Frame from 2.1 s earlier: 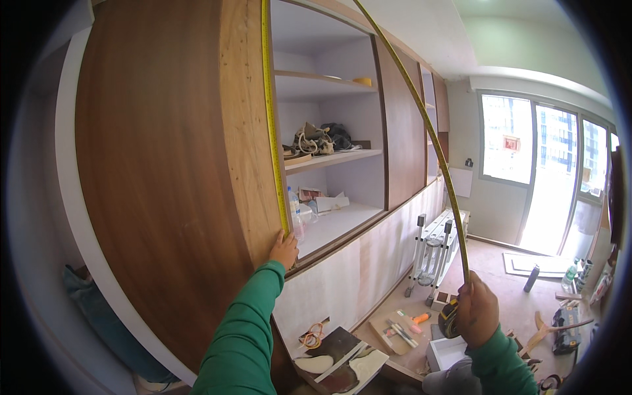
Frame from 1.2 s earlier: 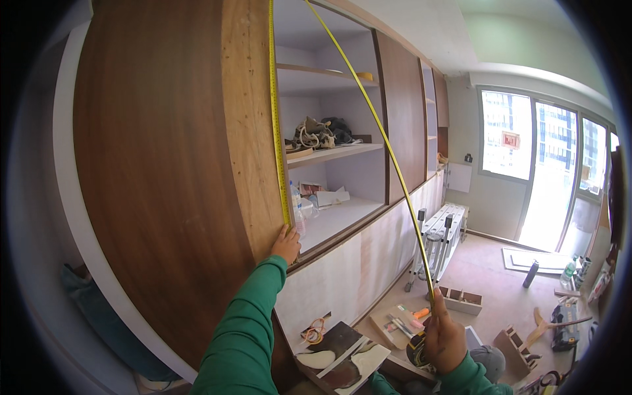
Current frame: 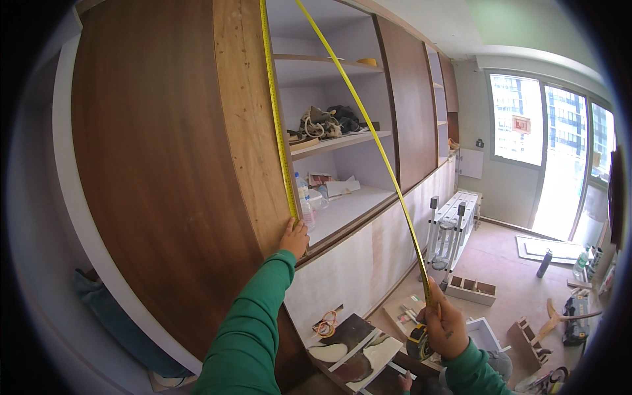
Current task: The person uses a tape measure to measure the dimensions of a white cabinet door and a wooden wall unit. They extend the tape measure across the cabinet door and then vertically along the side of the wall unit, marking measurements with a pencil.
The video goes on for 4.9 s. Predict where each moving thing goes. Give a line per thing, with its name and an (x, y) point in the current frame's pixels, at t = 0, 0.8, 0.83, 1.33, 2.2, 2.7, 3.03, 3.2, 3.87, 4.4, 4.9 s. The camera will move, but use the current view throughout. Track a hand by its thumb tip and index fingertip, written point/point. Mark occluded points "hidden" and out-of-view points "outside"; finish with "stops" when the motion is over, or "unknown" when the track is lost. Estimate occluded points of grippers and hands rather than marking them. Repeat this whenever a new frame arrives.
yellow and black tape measure: (419, 342) (426, 342) (426, 345) (431, 346) (459, 362) (489, 369) (491, 374) (491, 375) (343, 269) (417, 328) (453, 329)
left hand: (306, 240)/(304, 240) (304, 239)/(302, 237) (304, 240)/(301, 239) (302, 237)/(301, 237) (311, 256)/(310, 256) (279, 263)/(282, 260) (272, 262)/(257, 251) (266, 259)/(251, 253) (338, 325)/(332, 314) (377, 363)/(395, 376) outside
right hand: (432, 311)/(431, 280) (438, 310)/(437, 281) (438, 310)/(437, 281) (443, 310)/(441, 278) (472, 330)/(471, 308) (502, 340)/(501, 321) (502, 343)/(497, 325) (502, 343)/(493, 324) unknown

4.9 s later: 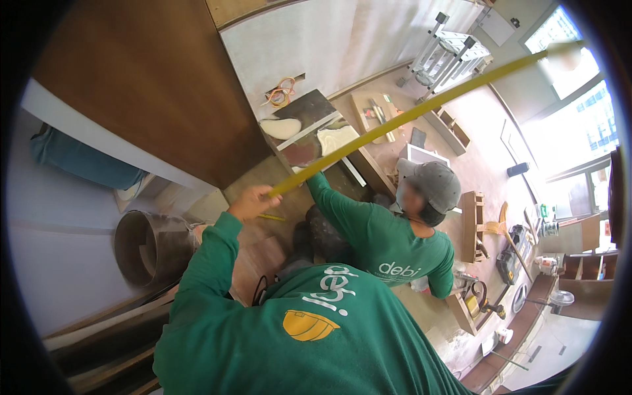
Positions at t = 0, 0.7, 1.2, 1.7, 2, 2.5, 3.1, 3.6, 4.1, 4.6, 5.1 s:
yellow and black tape measure: (415, 112) (584, 282) hidden (453, 127) (405, 101) (449, 47) (528, 215) (502, 191) (485, 174) (459, 142) (444, 125)
left hand: (273, 201)/(273, 197) (280, 60)/(296, 32) (231, 77)/(235, 58) (176, 117)/(177, 114) (176, 89)/(174, 89) outside outside outside outside outside outside
right hand: (561, 225)/(557, 203) (591, 217)/(588, 202) unknown

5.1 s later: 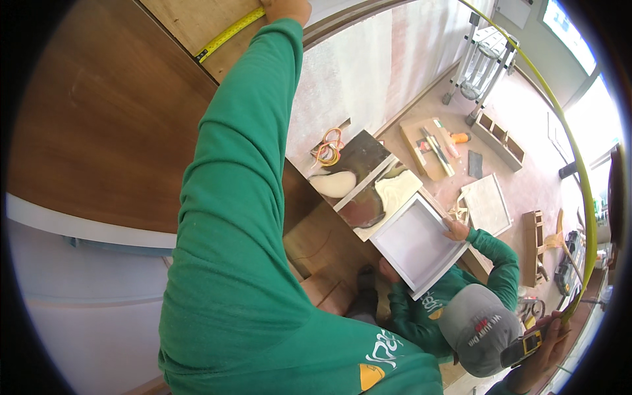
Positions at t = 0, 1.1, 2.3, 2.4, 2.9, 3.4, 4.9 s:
yellow and black tape measure: (522, 348) (516, 345) (513, 338) (511, 336) (512, 332) (535, 338) hidden
left hand: outside outside outside outside (290, 5)/outside (257, 0)/outside (216, 84)/(219, 74)
right hand: (571, 307)/(560, 307) (557, 315)/(549, 310) (552, 309)/(549, 301) (551, 307)/(548, 298) (550, 299)/(546, 291) (566, 293)/(560, 291) unknown

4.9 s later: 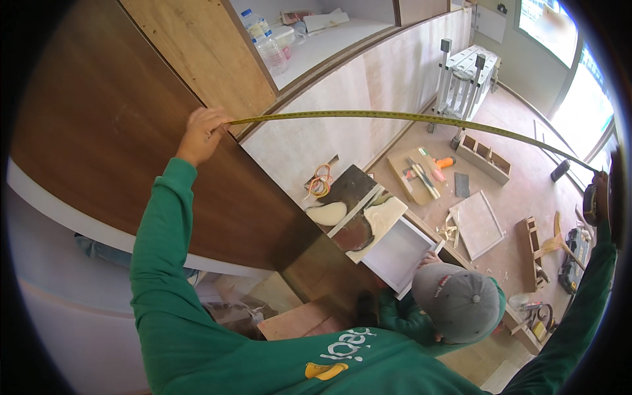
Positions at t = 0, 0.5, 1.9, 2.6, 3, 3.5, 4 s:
yellow and black tape measure: (591, 204) (321, 52) (462, 204) (442, 215) (423, 229) (405, 247) (397, 247)
orange pencil: hidden hidden (469, 161) (472, 172) (452, 198) (424, 226) (411, 244)
left hand: (227, 121)/(229, 114) (224, 96)/(222, 95) (225, 94)/(220, 93) (217, 97)/(212, 93) (223, 95)/(213, 95) stops
right hand: (596, 174)/(594, 180) (555, 166)/(554, 173) (460, 171)/(462, 178) (450, 182)/(453, 190) (436, 201)/(434, 210) (412, 227)/(408, 235) (400, 245)/(397, 253)

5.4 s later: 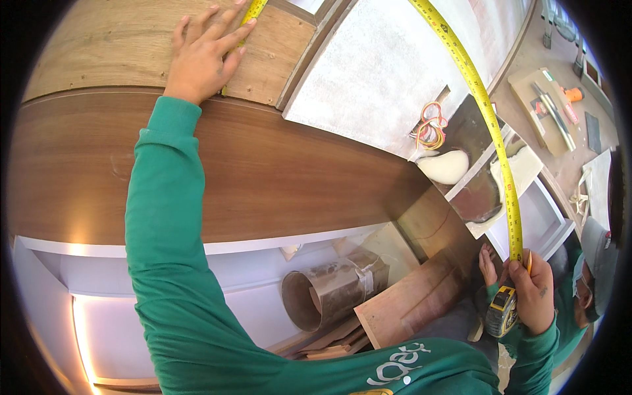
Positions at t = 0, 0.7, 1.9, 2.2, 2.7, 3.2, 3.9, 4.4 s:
yellow and black tape measure: (502, 312) (497, 294) (499, 252) (499, 248) (498, 245) (500, 243) (503, 243) (505, 264)
orange pencil: (529, 263) (522, 254) (516, 233) (516, 231) (515, 229) (515, 229) (517, 230) (520, 237)
left hand: (232, 45)/(258, 19) (239, 29)/(265, 10) stops
right hand: (515, 259)/(507, 268) (509, 251)/(502, 261) (502, 231)/(497, 243) (502, 231)/(497, 241) (501, 229)/(496, 240) (501, 228)/(495, 239) (503, 229)/(497, 237) (507, 236)/(499, 244)

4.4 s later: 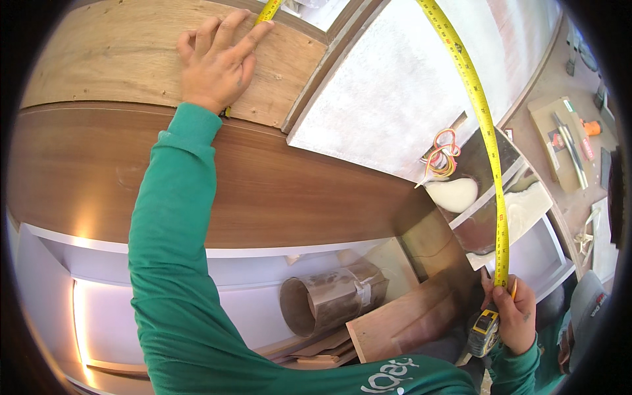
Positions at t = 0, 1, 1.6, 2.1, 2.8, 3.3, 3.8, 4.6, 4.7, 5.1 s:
yellow and black tape measure: (483, 333) (477, 363) (481, 357) (450, 387) outside outside outside hidden hidden outside
orange pencil: (513, 289) (514, 311) (514, 308) (487, 346) hidden outside hidden hidden hidden outside
right hand: (500, 287)/(491, 293) (498, 308)/(492, 314) (494, 309)/(487, 309) (473, 351)/(474, 346) unknown

